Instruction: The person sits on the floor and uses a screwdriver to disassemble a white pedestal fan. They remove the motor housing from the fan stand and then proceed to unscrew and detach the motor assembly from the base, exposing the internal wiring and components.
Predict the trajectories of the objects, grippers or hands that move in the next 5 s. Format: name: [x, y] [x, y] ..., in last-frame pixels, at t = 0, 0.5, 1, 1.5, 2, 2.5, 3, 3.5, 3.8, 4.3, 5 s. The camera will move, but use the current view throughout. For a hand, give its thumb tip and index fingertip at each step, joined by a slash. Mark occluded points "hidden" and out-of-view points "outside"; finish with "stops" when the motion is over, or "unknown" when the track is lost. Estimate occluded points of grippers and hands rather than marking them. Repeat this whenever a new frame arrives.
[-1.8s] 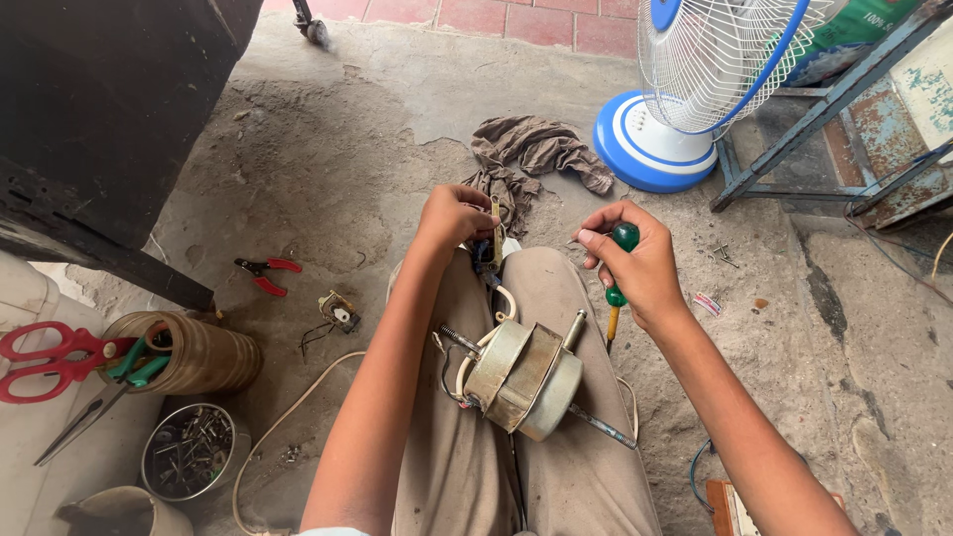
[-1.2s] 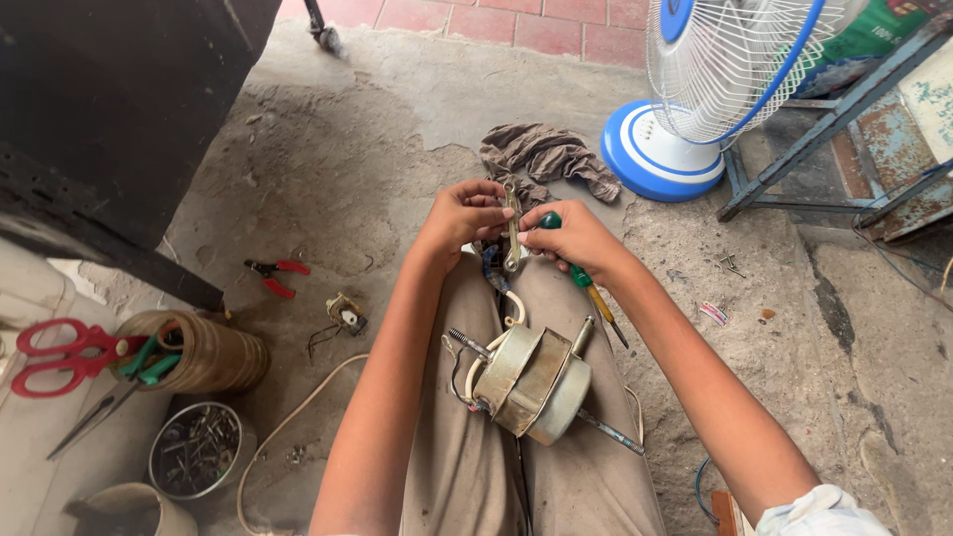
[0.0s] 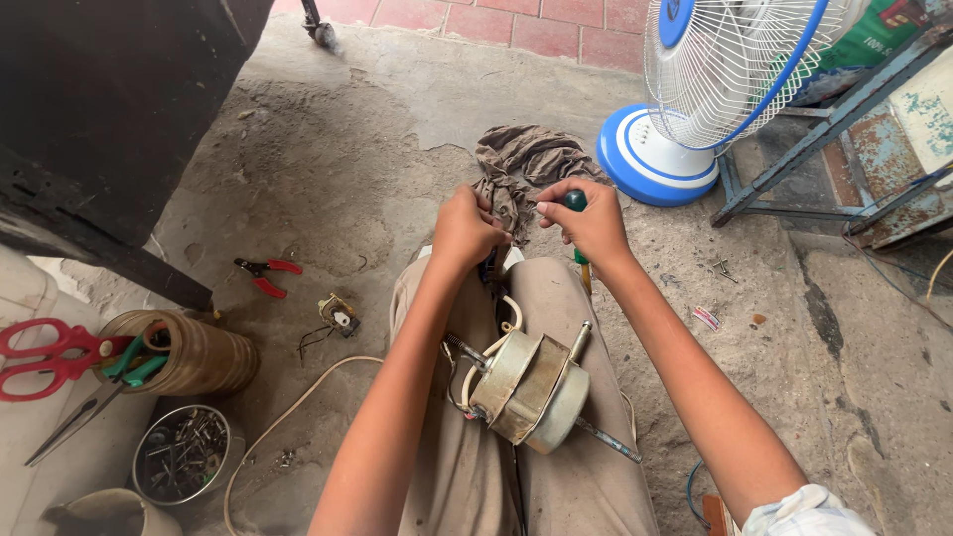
green-handled screwdriver: [578, 231] [573, 261] [573, 253] [570, 252] [574, 254] [574, 253] [572, 253] [571, 253] [571, 251] [579, 239] [540, 207]
small wired oscillation motor: [488, 250] [500, 231] [494, 229] [492, 232] [494, 236] [496, 226] [493, 227] [494, 231] [493, 241] stops
left hand: [506, 231]/[487, 206] [509, 238]/[497, 227] [480, 194]/[471, 202] [487, 210]/[481, 211] [489, 268]/[489, 223] [497, 247]/[505, 207] [492, 256]/[502, 215] [509, 252]/[497, 217] stops
right hand: [539, 208]/[541, 202] [519, 224]/[517, 221] [512, 221]/[522, 228] [507, 222]/[517, 224] [507, 224]/[519, 230] [511, 222]/[520, 226] [510, 222]/[518, 226] [507, 226]/[520, 232] [507, 227]/[520, 232] [520, 220]/[523, 214] [512, 222]/[508, 217]

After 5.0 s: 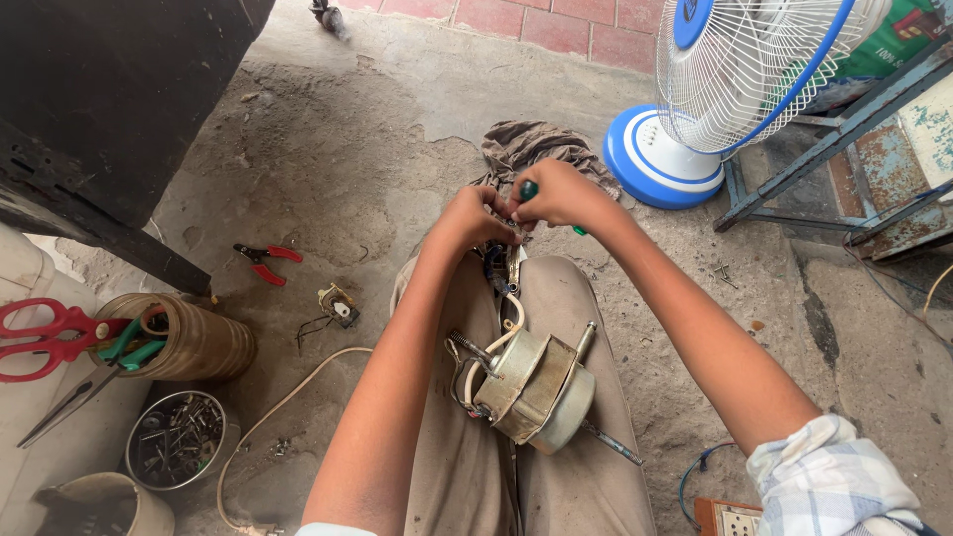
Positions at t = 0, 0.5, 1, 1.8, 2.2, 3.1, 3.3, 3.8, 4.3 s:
green-handled screwdriver: [548, 205] [536, 206] [573, 181] [562, 154] [558, 157] [537, 149] [543, 142] [525, 141] [538, 146]
flat metal link arm: [515, 262] [518, 268] [522, 267] [522, 265] [523, 266] [517, 253] [525, 251] stops
small wired oscillation motor: [499, 238] [500, 241] [506, 239] [504, 235] [505, 236] [502, 230] [508, 232] [516, 227] [516, 224]
left hand: [515, 242]/[503, 219] [518, 242]/[501, 220] [519, 243]/[502, 220] [519, 242]/[503, 219] [521, 244]/[504, 219] [495, 236]/[513, 217] [500, 232]/[517, 218] [502, 224]/[524, 217] [508, 215]/[524, 207]
right hand: [519, 219]/[516, 214] [512, 213]/[525, 216] [565, 150]/[588, 141] [556, 148]/[583, 107] [551, 150]/[573, 107] [537, 145]/[543, 107] [538, 140]/[542, 99] [520, 146]/[527, 101] [537, 139]/[548, 111]

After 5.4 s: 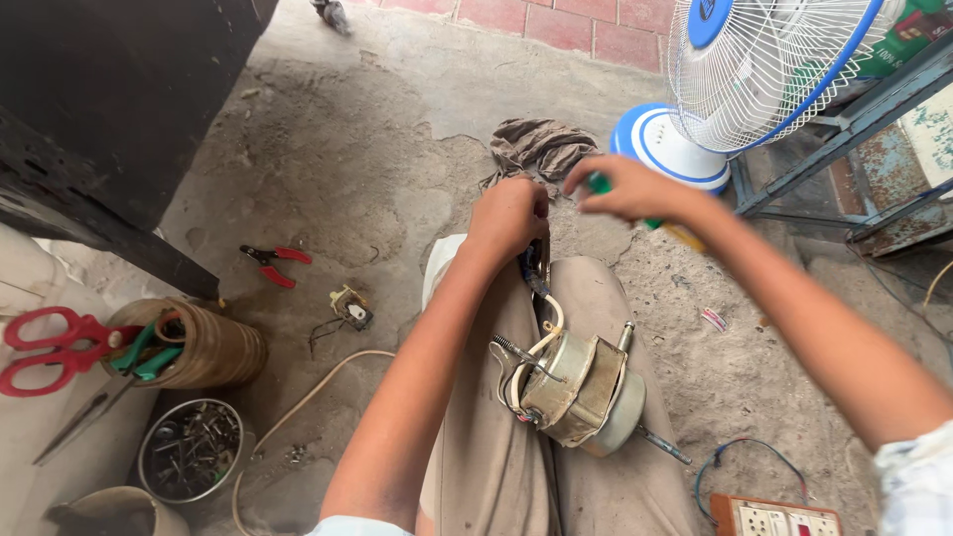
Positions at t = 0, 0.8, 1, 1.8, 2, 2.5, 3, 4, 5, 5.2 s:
green-handled screwdriver: [643, 213] [602, 239] [603, 243] [599, 236] [600, 236] [595, 227] [601, 220] [635, 178] [611, 170] [602, 182]
right hand: [587, 208]/[574, 194] [559, 222]/[552, 216] [559, 228]/[547, 216] [560, 225]/[554, 214] [561, 225]/[555, 213] [557, 222]/[557, 215] [574, 200]/[593, 196] [648, 170]/[671, 136] [614, 170]/[624, 136] [601, 182]/[608, 146]

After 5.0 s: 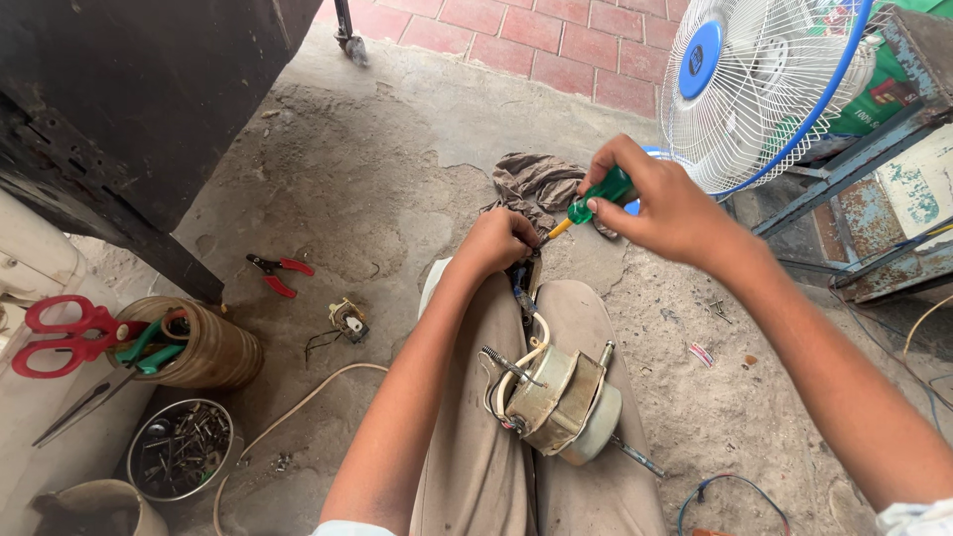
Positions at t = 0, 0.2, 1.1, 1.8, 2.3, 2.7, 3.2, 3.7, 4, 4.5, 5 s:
green-handled screwdriver: [587, 205] [579, 215] [583, 200] [573, 208] [577, 202] [578, 195] [576, 195] [571, 180] [569, 175] [584, 180] [574, 186]
right hand: [589, 205]/[599, 176] [578, 215]/[585, 184] [586, 199]/[593, 170] [579, 210]/[583, 180] [585, 208]/[584, 180] [568, 199]/[582, 157] [570, 187]/[587, 152] [557, 180]/[564, 142] [551, 171]/[564, 133] [571, 180]/[581, 139] [560, 196]/[567, 157]

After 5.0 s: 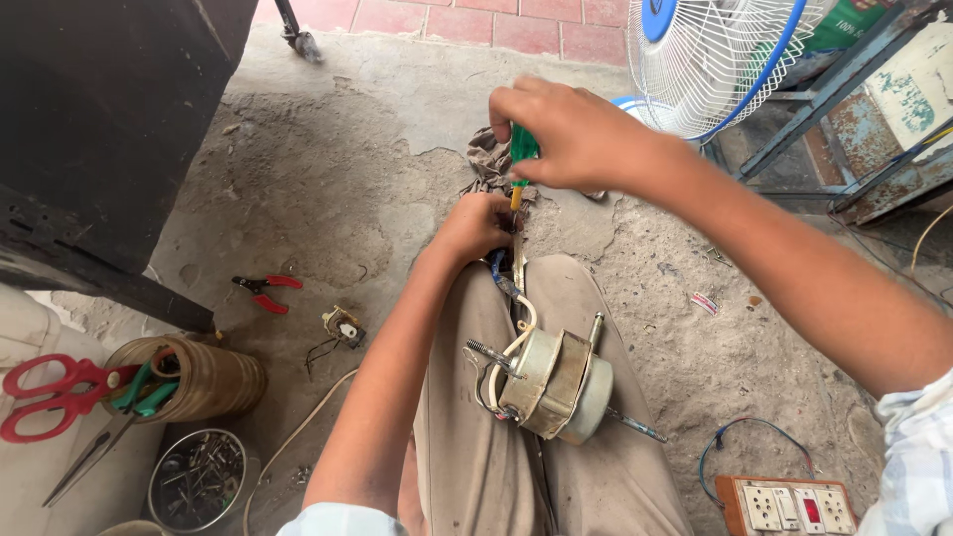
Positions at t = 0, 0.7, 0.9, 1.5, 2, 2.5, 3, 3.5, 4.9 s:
green-handled screwdriver: [521, 164] [529, 159] [528, 159] [532, 135] [534, 139] [527, 146] [530, 151] [528, 155] [541, 215]
flat metal link arm: [518, 264] [522, 265] [522, 264] [536, 249] [543, 251] [538, 250] [541, 251] [538, 249] [514, 219]
left hand: [509, 240]/[514, 223] [510, 238]/[511, 220] [506, 237]/[505, 220] [512, 232]/[509, 218] [508, 239]/[510, 220] [509, 237]/[506, 211] [509, 237]/[510, 211] [512, 236]/[514, 212] [501, 239]/[506, 205]
right hand: [508, 177]/[508, 135] [517, 162]/[520, 112] [522, 156]/[524, 110] [531, 127]/[526, 86] [533, 133]/[531, 89] [523, 142]/[522, 101] [527, 148]/[528, 107] [527, 154]/[527, 110] [526, 238]/[541, 236]

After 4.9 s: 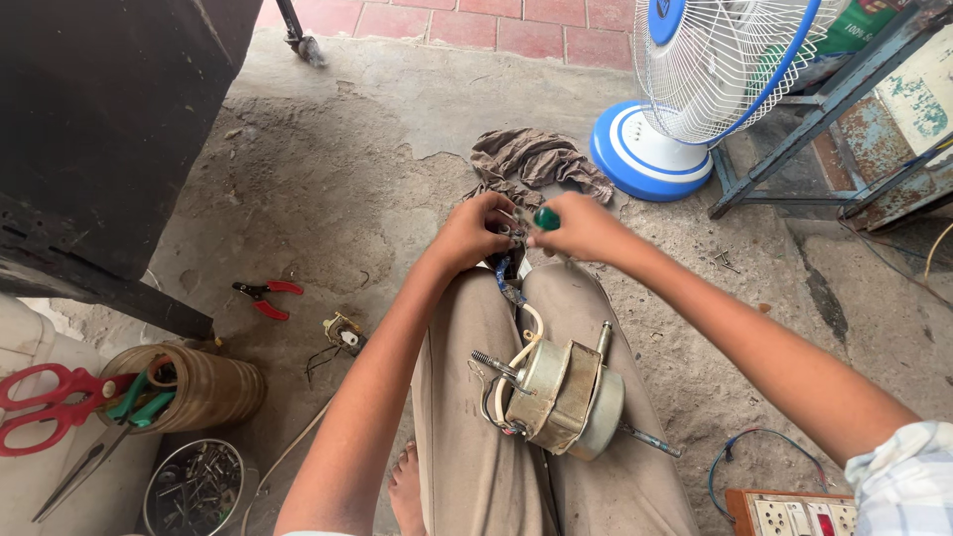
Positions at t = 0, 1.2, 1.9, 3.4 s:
green-handled screwdriver: [548, 220] [593, 261] [593, 255] [629, 276]
flat metal link arm: [521, 225] [571, 251] [570, 233] [614, 265]
small wired oscillation motor: [508, 232] [513, 238] [508, 237] [513, 255]
left hand: [508, 244]/[513, 211] [515, 246]/[517, 217] [514, 249]/[519, 222] [512, 217]/[509, 209]
right hand: [533, 244]/[548, 242] [539, 241]/[539, 241] [549, 224]/[546, 227] [592, 245]/[598, 248]

